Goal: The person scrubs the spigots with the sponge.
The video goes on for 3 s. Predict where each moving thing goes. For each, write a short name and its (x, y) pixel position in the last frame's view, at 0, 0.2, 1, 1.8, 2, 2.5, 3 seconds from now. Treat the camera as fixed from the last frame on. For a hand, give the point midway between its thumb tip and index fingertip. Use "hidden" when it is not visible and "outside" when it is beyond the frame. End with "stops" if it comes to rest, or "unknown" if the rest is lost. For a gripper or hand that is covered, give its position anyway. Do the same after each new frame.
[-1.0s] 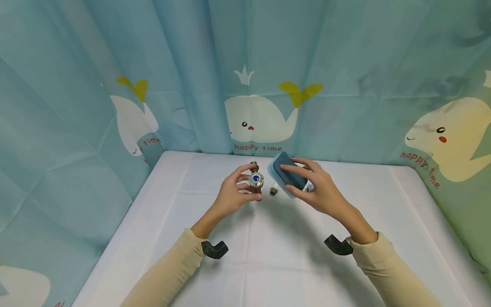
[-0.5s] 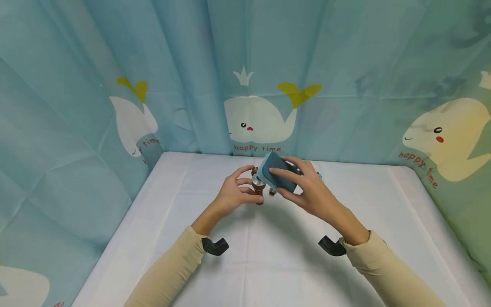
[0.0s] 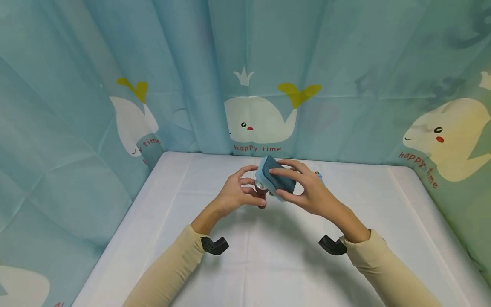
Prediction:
brown spigot: (261, 191) (261, 195) (256, 184) (252, 178) stops
blue sponge: (275, 177) (274, 176) (290, 177) (338, 185) (340, 187) (340, 187) (343, 185)
left hand: (262, 184) (262, 184) (256, 185) (250, 176) stops
right hand: (276, 182) (273, 186) (285, 177) (335, 179) (338, 181) stops

